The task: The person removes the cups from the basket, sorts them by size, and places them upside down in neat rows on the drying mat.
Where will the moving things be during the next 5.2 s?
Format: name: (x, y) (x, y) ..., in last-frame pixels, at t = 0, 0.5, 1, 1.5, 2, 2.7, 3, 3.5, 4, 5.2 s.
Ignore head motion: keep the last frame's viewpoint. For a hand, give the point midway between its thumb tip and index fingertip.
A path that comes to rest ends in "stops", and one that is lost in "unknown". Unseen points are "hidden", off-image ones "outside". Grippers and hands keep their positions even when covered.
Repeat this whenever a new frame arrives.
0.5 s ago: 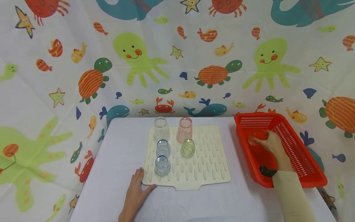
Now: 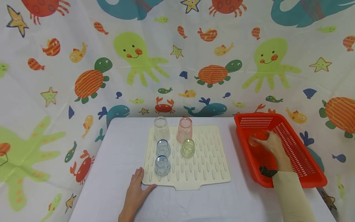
translucent green cup: (258, 138) (259, 136) (261, 131) (261, 126) (257, 124) (240, 132) (230, 138) (213, 150) (203, 157) (189, 168)
right hand: (259, 137) (260, 134) (261, 128) (262, 123) (258, 122) (240, 133) (229, 140) (211, 152) (201, 159) (188, 170)

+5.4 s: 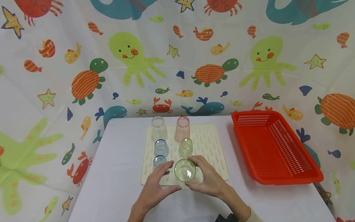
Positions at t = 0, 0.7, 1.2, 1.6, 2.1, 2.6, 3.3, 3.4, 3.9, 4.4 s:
translucent green cup: (185, 170) (183, 173) (184, 172) (182, 172) (184, 171) (193, 161) (190, 164) stops
left hand: (174, 175) (179, 175) (179, 174) (177, 174) (169, 175) (149, 174) (145, 178) stops
right hand: (184, 172) (181, 174) (181, 176) (180, 178) (189, 173) (196, 161) (191, 160) (190, 160) (187, 162) (186, 162)

